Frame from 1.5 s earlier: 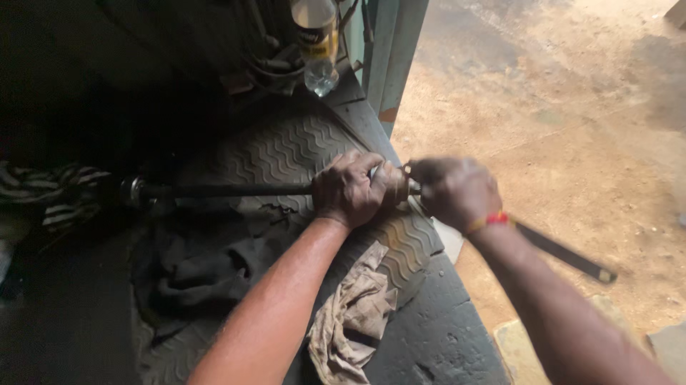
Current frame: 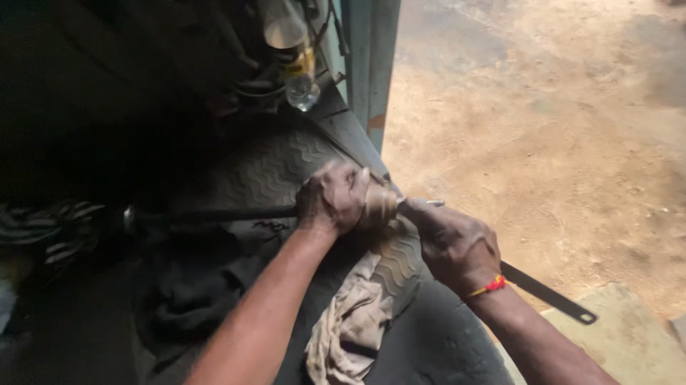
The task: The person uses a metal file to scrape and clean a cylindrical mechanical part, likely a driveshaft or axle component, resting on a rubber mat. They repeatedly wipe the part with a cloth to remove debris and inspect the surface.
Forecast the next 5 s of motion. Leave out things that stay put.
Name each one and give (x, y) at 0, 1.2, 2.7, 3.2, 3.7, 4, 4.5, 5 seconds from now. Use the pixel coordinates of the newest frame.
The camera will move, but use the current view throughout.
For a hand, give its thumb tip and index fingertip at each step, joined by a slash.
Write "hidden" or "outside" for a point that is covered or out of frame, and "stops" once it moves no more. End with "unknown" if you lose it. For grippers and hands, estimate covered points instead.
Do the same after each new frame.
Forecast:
flat dark metal scraping blade: (496, 266) (484, 238) (496, 213) (487, 212) (487, 296) (550, 330) (548, 283) (494, 215)
left hand: (365, 171)/(357, 177) (373, 171)/(366, 177) (374, 168)/(367, 173) (371, 177)/(365, 179) (375, 186)/(366, 176) (367, 177)/(361, 178) (364, 183)/(356, 181) (360, 185)/(355, 186)
right hand: (418, 218)/(406, 199) (408, 188)/(398, 175) (395, 178)/(391, 185) (393, 187)/(384, 179) (399, 260)/(391, 243) (472, 264)/(466, 236) (457, 233)/(445, 211) (401, 191)/(388, 185)

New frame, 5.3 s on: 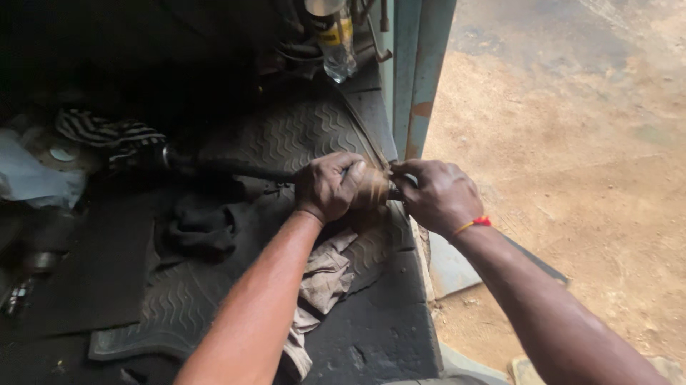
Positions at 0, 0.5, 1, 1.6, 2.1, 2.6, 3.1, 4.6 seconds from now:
black driveshaft with rusty joint: (277, 175) (277, 173) (277, 172) (273, 172) (276, 170) (275, 165) (274, 165) (281, 161)
flat dark metal scraping blade: (482, 228) (488, 210) (486, 205) (478, 218) (478, 205) (480, 208) (481, 219) (493, 204)
left hand: (362, 163)/(361, 162) (362, 166)/(362, 163) (362, 165)/(360, 161) (361, 163)/(359, 160) (362, 159)/(361, 159) (361, 153)/(361, 154) (362, 153)/(360, 154) (372, 148)/(366, 148)
right hand: (396, 183)/(394, 171) (389, 179)/(393, 167) (384, 172)/(389, 168) (388, 175)/(385, 169) (389, 168)/(381, 164) (387, 176)/(381, 167) (384, 181)/(379, 166) (402, 160)/(395, 149)

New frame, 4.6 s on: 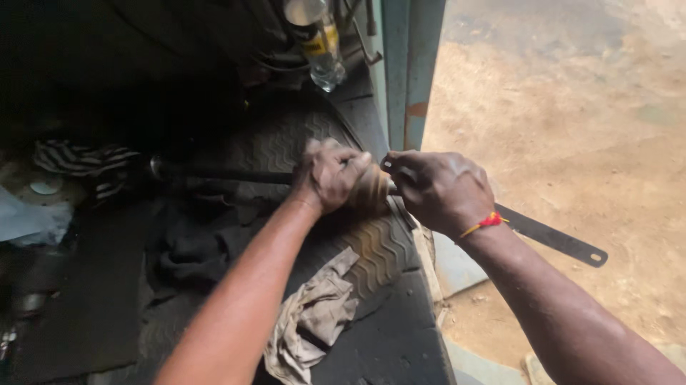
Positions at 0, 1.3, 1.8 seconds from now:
flat dark metal scraping blade: (497, 212) (478, 257) (485, 272)
left hand: (367, 159)/(360, 158) (369, 150)/(359, 161) (363, 173)/(360, 165)
right hand: (399, 170)/(390, 158) (387, 207)/(377, 194) (400, 202)/(396, 186)

